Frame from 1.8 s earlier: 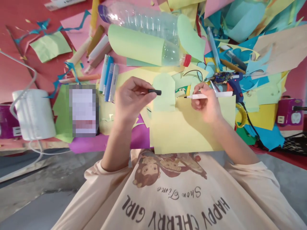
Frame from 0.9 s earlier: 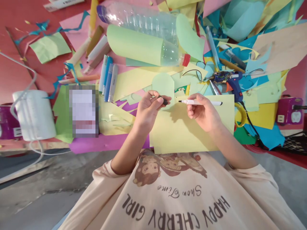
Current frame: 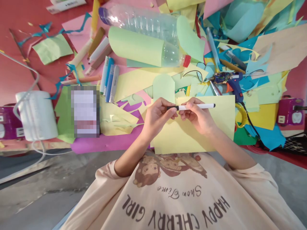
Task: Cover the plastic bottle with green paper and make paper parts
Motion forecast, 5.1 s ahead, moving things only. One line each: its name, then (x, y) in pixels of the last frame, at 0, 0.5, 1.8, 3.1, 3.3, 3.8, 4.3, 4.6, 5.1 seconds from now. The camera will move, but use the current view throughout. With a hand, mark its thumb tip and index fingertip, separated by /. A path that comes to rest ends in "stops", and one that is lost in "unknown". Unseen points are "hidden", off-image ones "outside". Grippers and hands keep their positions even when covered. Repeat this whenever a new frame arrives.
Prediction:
white marker pen: (196, 107) (193, 110) (128, 86) stops
black marker cap: (175, 108) (173, 112) (118, 100) stops
small rounded green paper cutout: (164, 89) (164, 89) (146, 87) (140, 86) stops
large yellow paper sheet: (193, 126) (193, 126) (198, 127) (191, 125) (191, 125) (191, 126) (187, 122) (186, 121) (186, 124)
left hand: (178, 107)/(173, 108) (178, 113)/(172, 114) (153, 108)/(151, 94) (176, 105)/(185, 105) (183, 109)/(184, 99) (180, 94)/(172, 98) (172, 92)/(169, 92) (172, 91)/(166, 96) (167, 93)/(162, 99)
right hand: (186, 103)/(187, 111) (183, 107)/(184, 114) (199, 102)/(199, 107) (189, 89)/(188, 88) (186, 90)/(189, 93) (174, 94)/(175, 87) (178, 96)/(184, 93) (180, 96)/(185, 96) (180, 97)/(188, 101)

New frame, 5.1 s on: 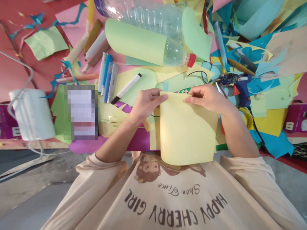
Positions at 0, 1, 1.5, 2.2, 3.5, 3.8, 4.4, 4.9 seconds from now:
large yellow paper sheet: (188, 129) (189, 131) (187, 129) (187, 129) (187, 132) (186, 135) stops
left hand: (169, 95)/(164, 101) (165, 93)/(162, 102) (165, 93)/(169, 91) (165, 92)/(169, 92) (170, 97)/(172, 93) (174, 101)/(172, 89) (177, 103)/(170, 80) (175, 105)/(173, 82)
right hand: (183, 100)/(191, 104) (185, 99)/(192, 105) (185, 100)/(192, 104) (185, 99)/(195, 104) (185, 103)/(194, 107) (182, 102)/(187, 107) (166, 98)/(167, 102) (172, 98)/(171, 101)

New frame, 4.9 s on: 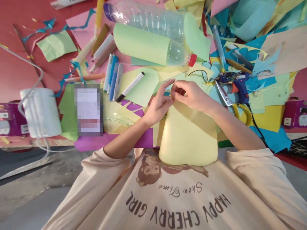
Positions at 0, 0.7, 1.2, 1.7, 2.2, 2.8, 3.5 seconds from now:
large yellow paper sheet: (189, 133) (201, 106) (220, 81) (264, 20) (181, 57) (185, 57) (170, 66)
left hand: (178, 102)/(175, 81) (175, 96)/(173, 83) (179, 102)/(180, 85) (174, 95)/(176, 80) (170, 90)/(160, 74) (168, 87)/(167, 82) (149, 101)/(152, 94)
right hand: (174, 95)/(174, 98) (209, 51)/(207, 57) unknown

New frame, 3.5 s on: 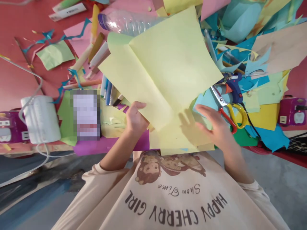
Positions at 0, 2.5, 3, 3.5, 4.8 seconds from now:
large yellow paper sheet: (163, 70) (148, 63) (152, 63) (150, 62) (156, 71)
red and yellow scissors: (227, 109) (208, 127) (206, 126) (204, 125) (209, 131)
right hand: (197, 124)/(194, 107) (206, 133)/(198, 129) unknown

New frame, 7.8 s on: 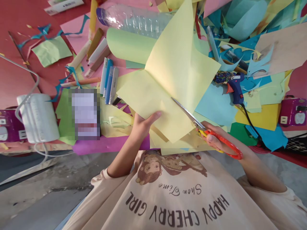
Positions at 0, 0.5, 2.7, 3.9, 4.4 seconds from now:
large yellow paper sheet: (170, 80) (176, 83) (175, 88) (177, 89) (177, 89)
red and yellow scissors: (202, 128) (204, 129) (199, 124) stops
left hand: (160, 111)/(151, 97) (149, 103)/(148, 101) (151, 107)/(149, 102) (154, 108)/(151, 104) (155, 109)/(152, 104)
right hand: (204, 135)/(201, 135) (204, 138)/(199, 133) (199, 133)/(197, 132) (199, 132)/(194, 130) (201, 132)/(193, 129)

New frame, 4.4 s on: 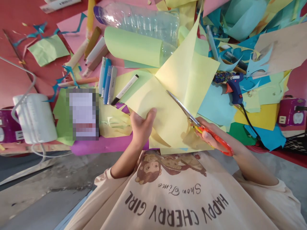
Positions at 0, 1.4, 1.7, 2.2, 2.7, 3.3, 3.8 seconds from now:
large yellow paper sheet: (177, 89) (177, 89) (177, 89) (178, 89) (178, 89) (178, 89) (165, 64)
red and yellow scissors: (197, 123) (194, 119) (193, 118) (194, 118) (194, 117) (194, 115) (201, 121)
left hand: (154, 109)/(151, 104) (157, 111)/(156, 112) (158, 112)/(157, 113) (157, 113)/(155, 117) (157, 114)/(155, 117) (157, 114)/(156, 114) (122, 120)/(111, 118)
right hand: (200, 133)/(192, 129) (199, 128)/(192, 128) (196, 126)/(191, 127) (197, 127)/(192, 126) (200, 127)/(192, 125) (197, 124)/(192, 123) (199, 132)/(199, 127)

